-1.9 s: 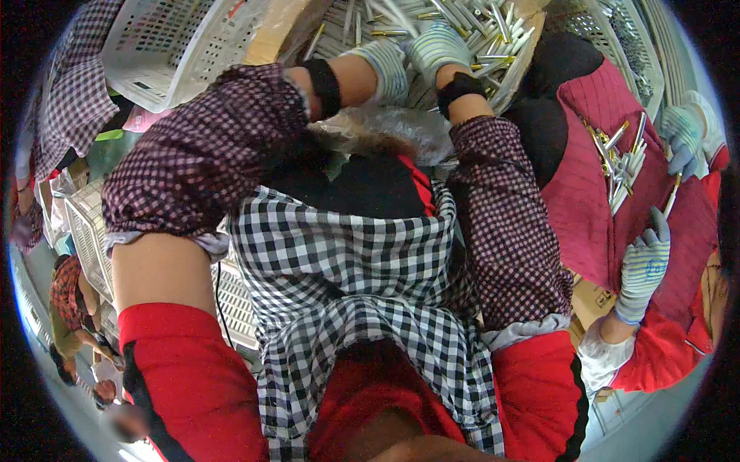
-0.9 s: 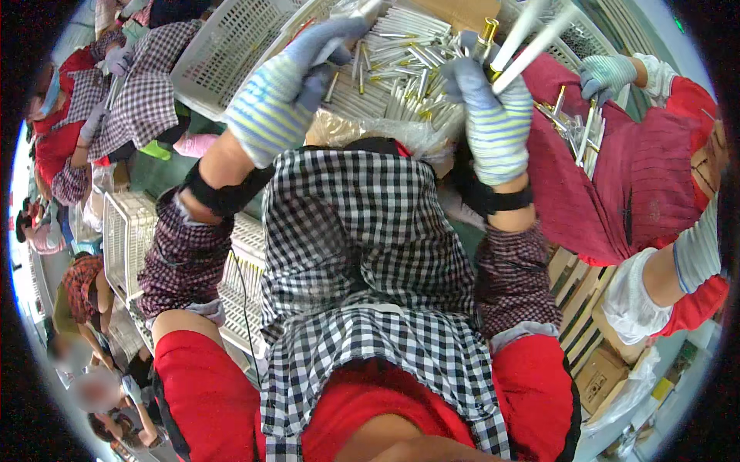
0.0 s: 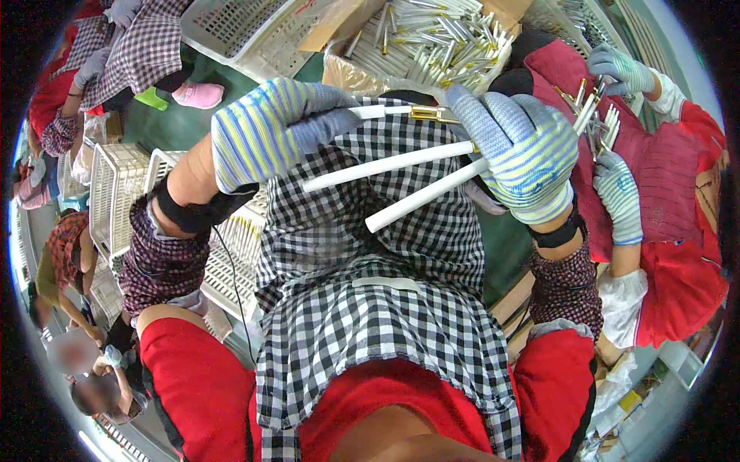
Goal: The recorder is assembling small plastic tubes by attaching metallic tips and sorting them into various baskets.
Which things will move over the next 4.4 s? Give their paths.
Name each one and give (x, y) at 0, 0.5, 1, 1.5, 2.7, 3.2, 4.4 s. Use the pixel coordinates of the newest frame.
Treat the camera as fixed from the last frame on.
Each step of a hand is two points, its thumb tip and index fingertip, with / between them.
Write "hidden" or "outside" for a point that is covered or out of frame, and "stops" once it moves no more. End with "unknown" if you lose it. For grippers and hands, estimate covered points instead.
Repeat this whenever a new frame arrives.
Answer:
bunch of white tubes with gold-banded caps: (445, 167) (434, 181) (426, 202) (430, 200) (497, 131) (461, 207) (457, 212)
white plastic tube: (358, 113) (352, 121) (368, 133) (384, 153) (407, 115) (405, 142) (403, 150)
clear cap with gold band: (437, 114) (428, 123) (428, 143) (427, 159) (454, 130) (441, 146) (432, 150)
left hand: (344, 125)/(353, 114) (339, 137)/(345, 127) (342, 151)/(360, 122) (364, 163)/(371, 146) (385, 126)/(389, 101) (394, 139)/(382, 148) (388, 160)/(390, 156)
right hand: (476, 136)/(457, 96) (470, 138)/(449, 101) (458, 162)/(444, 129) (459, 182)/(442, 150) (465, 146)/(463, 130) (460, 165)/(460, 126) (462, 165)/(457, 137)

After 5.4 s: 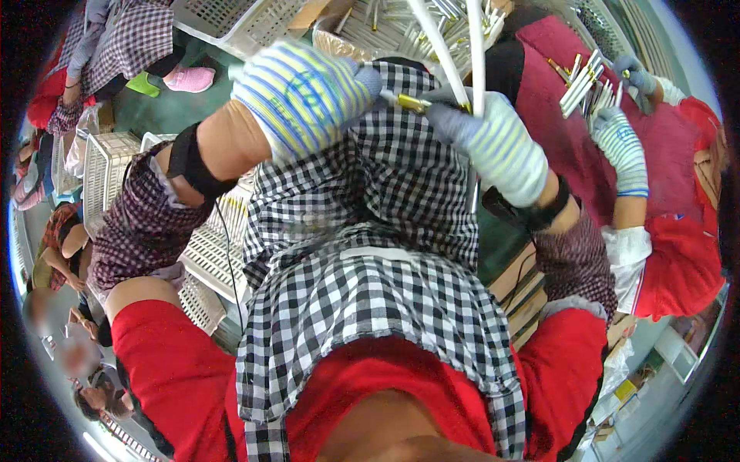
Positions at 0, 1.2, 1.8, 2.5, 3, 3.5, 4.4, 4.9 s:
bunch of white tubes with gold-banded caps: (468, 87) (445, 142) (462, 103) (440, 119) (423, 124) (401, 119) (246, 156) (248, 193)
white plastic tube: (385, 95) hidden (386, 113) hidden hidden (309, 89) (214, 162) hidden
clear cap with gold band: (419, 105) (416, 112) (412, 120) (406, 120) (401, 141) (357, 135) (291, 174) hidden
left hand: (364, 108)/(355, 88) (375, 123)/(378, 110) (358, 112)/(372, 95) (391, 130)/(416, 110) (344, 125)/(362, 110) (305, 56)/(305, 20) (235, 144)/(261, 131) (245, 186)/(254, 186)
right hand: (430, 118)/(425, 107) (441, 128)/(432, 106) (430, 122)/(426, 125) (432, 138)/(433, 113) (403, 161)/(407, 153) (362, 152)/(350, 155) (318, 165)/(321, 151) (342, 142)/(341, 136)

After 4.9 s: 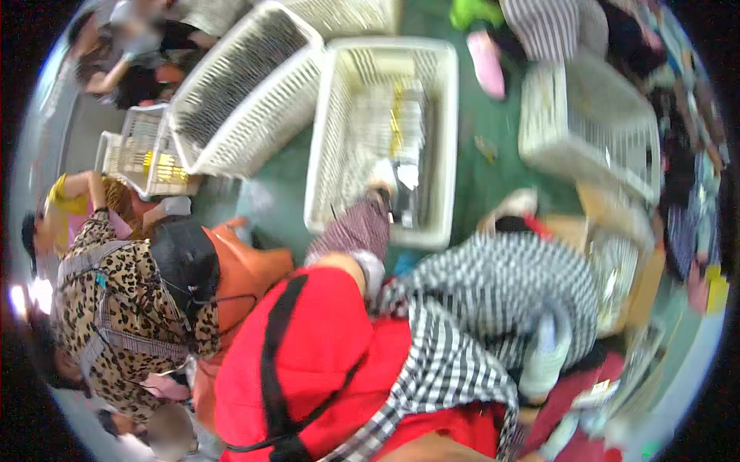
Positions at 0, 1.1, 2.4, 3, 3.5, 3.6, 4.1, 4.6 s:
white plastic tube: hidden hidden hidden hidden (615, 307) (610, 307) (627, 306) (615, 333)
clear cap with gold band: hidden hidden (610, 273) (596, 333) (615, 336) (611, 336) (619, 325) (589, 347)
left hand: (406, 169)/(408, 175) (367, 151)/(366, 153) (569, 243)/(566, 240) (572, 232)/(574, 232) (613, 303)/(616, 299) (609, 303)/(611, 298) (626, 293)/(640, 299) (580, 229)/(582, 224)
right hand: (548, 315)/(544, 303) (621, 322)/(622, 307) (610, 280)/(612, 274) (594, 337)/(595, 330) (606, 347)/(621, 340) (602, 346)/(618, 340) (615, 340)/(604, 329) (590, 336)/(586, 332)

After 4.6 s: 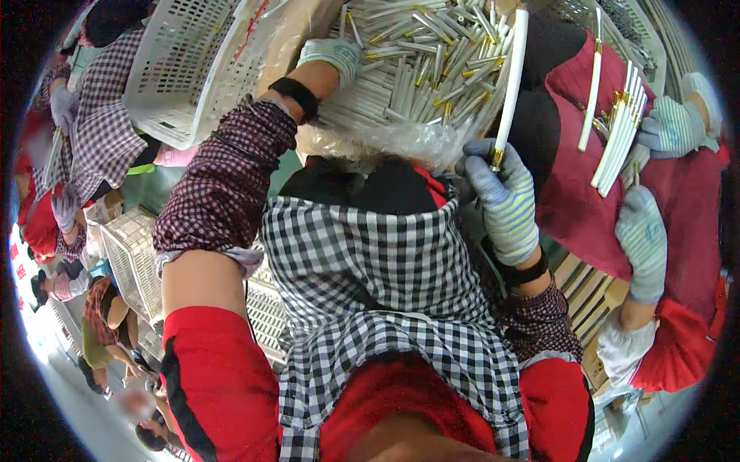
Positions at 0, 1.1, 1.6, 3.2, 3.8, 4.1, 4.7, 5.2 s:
white plastic tube: (511, 87) (538, 127) (507, 103) (422, 177) (546, 101) (502, 122) (431, 48) (582, 95)
clear cap with gold band: (496, 162) (508, 184) hidden (440, 264) (505, 175) (480, 187) (505, 169) (538, 143)
white plastic tube: hidden hidden hidden (308, 319) (562, 132) (520, 149) (481, 64) (592, 121)
clear cap with gold band: hidden hidden hidden (355, 246) (508, 192) (482, 205) (503, 191) (531, 172)
clear cap with gold band: hidden hidden hidden hidden hidden hidden (421, 110) (443, 148)
left hand: (349, 65)/(349, 55) (396, 60)/(393, 49) (441, 63)/(427, 43) (95, 343)/(183, 348) (346, 54)/(337, 39) (372, 58)/(367, 50) (389, 106)/(405, 69) (458, 181)/(467, 121)
right hand: (472, 159)/(468, 154) (487, 165)/(474, 159) (465, 156)/(453, 150) (381, 274)/(361, 230) (477, 173)/(476, 170) (452, 185)/(450, 181) (464, 124)/(477, 89) (491, 144)/(489, 115)

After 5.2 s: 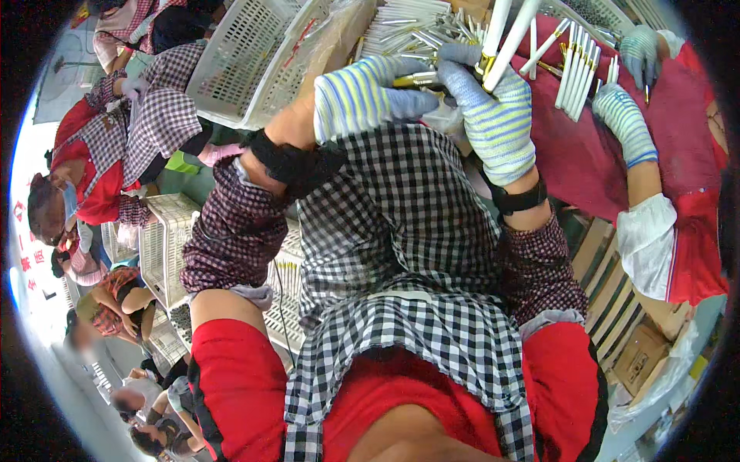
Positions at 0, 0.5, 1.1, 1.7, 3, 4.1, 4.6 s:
white plastic tube: (497, 25) (550, 124) (574, 133) (548, 110) (414, 86) (490, 95) (497, 91)
clear cap with gold band: (483, 67) (521, 165) (516, 165) (496, 151) (446, 147) (474, 150) (477, 148)
white plastic tube: (513, 40) (557, 129) (575, 139) (545, 122) (448, 90) (505, 111) (509, 108)
clear cap with gold band: (487, 90) (504, 199) (493, 186) (468, 180) hidden (478, 161) (481, 160)
clear cap with gold band: (419, 80) (475, 155) (465, 147) (443, 140) (412, 141) (463, 186) (465, 189)
white plastic tube: hidden hidden hidden hidden (359, 138) (509, 132) (512, 129)
left hand: (429, 94)/(436, 68) (404, 77)/(397, 61) (425, 88)/(425, 85) (410, 105)/(414, 100) (331, 145)/(338, 125) (368, 73)/(364, 67) (400, 78)/(390, 68)
right hand: (448, 70)/(446, 57) (497, 162)/(493, 151) (486, 160)/(488, 148) (471, 149)/(474, 138) (414, 159)/(420, 140) (456, 158)/(457, 148) (455, 152)/(458, 145)

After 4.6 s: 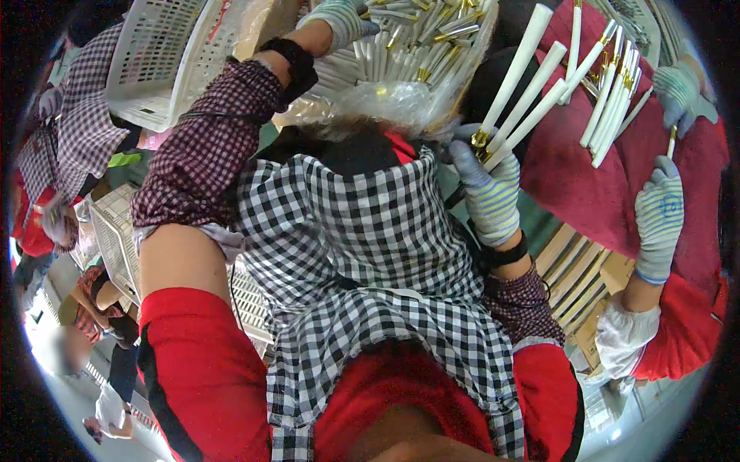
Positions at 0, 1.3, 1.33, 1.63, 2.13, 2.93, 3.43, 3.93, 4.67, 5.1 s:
white plastic tube: (515, 69) hidden hidden hidden outside (229, 77) (214, 130) (279, 267) (202, 278) (193, 257)
clear cap with gold band: (479, 141) hidden hidden hidden (453, 72) (359, 172) (339, 222) (330, 317) (299, 315) (253, 269)
white plastic tube: (528, 95) hidden hidden hidden hidden (265, 50) (265, 129) (287, 265) (204, 274) (186, 251)
clear cap with gold band: (483, 158) hidden hidden hidden hidden hidden hidden (339, 316) (305, 312) (249, 265)
clear cap with gold band: (460, 194) hidden hidden hidden hidden hidden (393, 311) (357, 332) (310, 311) (244, 260)
white plastic tube: (528, 124) hidden hidden outside (602, 43) (436, 68) (357, 142) (313, 270) (200, 268) (174, 242)
white plastic tube: hidden (50, 190) (56, 204) (74, 197) (142, 169) (212, 212) (226, 258) (268, 271) (200, 283) (195, 261)
clear cap with gold band: hidden hidden hidden hidden (319, 58) (286, 187) (298, 238) (318, 320) (300, 322) (260, 275)
right hand: (450, 145)/(453, 133) (207, 209)/(249, 51) (212, 181)/(268, 37) (170, 206)/outside (372, 89)/(396, 26) (306, 226)/(326, 156) (313, 272)/(312, 219) (326, 311)/(315, 293) (315, 316)/(299, 259) (249, 265)/(259, 227)

